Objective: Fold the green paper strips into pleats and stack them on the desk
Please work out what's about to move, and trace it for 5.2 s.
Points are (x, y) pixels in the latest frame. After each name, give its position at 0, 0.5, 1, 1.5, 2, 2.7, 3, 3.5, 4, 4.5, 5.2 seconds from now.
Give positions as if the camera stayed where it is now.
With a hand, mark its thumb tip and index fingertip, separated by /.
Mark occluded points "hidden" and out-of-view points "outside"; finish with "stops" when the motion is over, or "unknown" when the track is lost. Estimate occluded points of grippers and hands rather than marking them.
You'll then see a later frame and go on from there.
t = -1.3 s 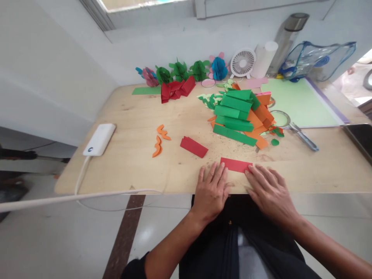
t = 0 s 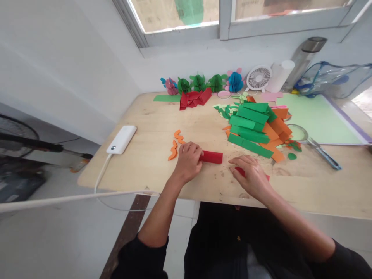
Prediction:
red paper strip: (247, 173) (247, 173) (247, 173) (247, 173) (247, 173) (247, 173) (247, 173) (247, 173) (247, 173) (241, 173) (238, 161)
red paper strip: (211, 157) (211, 166) (211, 166) (209, 167) (211, 167) (211, 165) (208, 164) (205, 166) (205, 166) (209, 164) (217, 156)
left hand: (198, 160)/(203, 159) (209, 164)/(209, 169) (207, 161)/(207, 166) (203, 156)/(203, 161) (208, 160)/(207, 166) (200, 156)/(205, 152) (211, 187)/(212, 172) (198, 184)/(196, 168) (200, 168)/(200, 155) (206, 175)/(210, 161) (214, 162)/(217, 148)
right hand: (233, 167)/(228, 165) (219, 173)/(215, 166) (217, 176)/(213, 171) (216, 176)/(212, 172) (216, 178)/(212, 174) (216, 177)/(213, 171) (215, 182)/(212, 172) (221, 173)/(219, 162) (208, 163)/(205, 154) (235, 172)/(232, 159) (241, 163)/(237, 156)

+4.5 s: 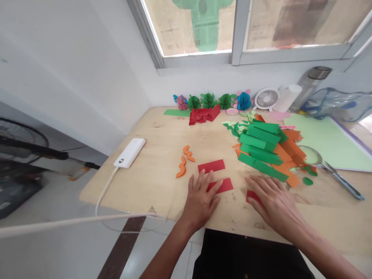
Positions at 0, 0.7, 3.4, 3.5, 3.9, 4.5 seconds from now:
red paper strip: (256, 198) (251, 183) hidden hidden hidden hidden
red paper strip: (221, 186) (229, 177) hidden hidden hidden hidden
green paper strip: (249, 160) (249, 160) (252, 162) (250, 163) (240, 169) (236, 184)
green paper strip: (274, 174) (274, 174) (274, 174) (274, 174) (270, 173) (264, 169)
left hand: (217, 197)/(221, 181) (225, 182)/(228, 167) (237, 153)/(235, 144) unknown
right hand: (250, 196)/(245, 181) (255, 187)/(250, 178) (269, 207)/(262, 195) (269, 207)/(262, 195) (289, 194)/(288, 180) (270, 174)/(268, 166)

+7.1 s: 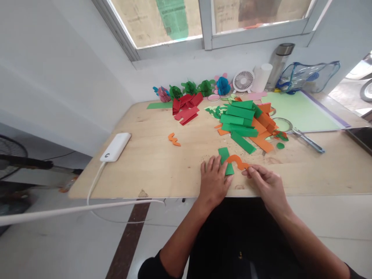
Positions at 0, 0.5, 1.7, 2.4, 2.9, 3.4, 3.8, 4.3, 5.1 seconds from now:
wavy orange paper cutout: (238, 162) (233, 159) (231, 159) (226, 159) stops
left hand: (231, 176)/(227, 163) (221, 173)/(225, 166) (222, 176)/(226, 167) (223, 175)/(228, 168) (224, 175)/(225, 166) (223, 175)/(225, 167) (221, 171)/(224, 163) (225, 168)/(224, 157) (225, 169)/(224, 158)
right hand: (248, 168)/(245, 172) (242, 160)/(239, 162) (227, 149)/(233, 157) (230, 156)/(225, 150) (230, 164)/(223, 158) stops

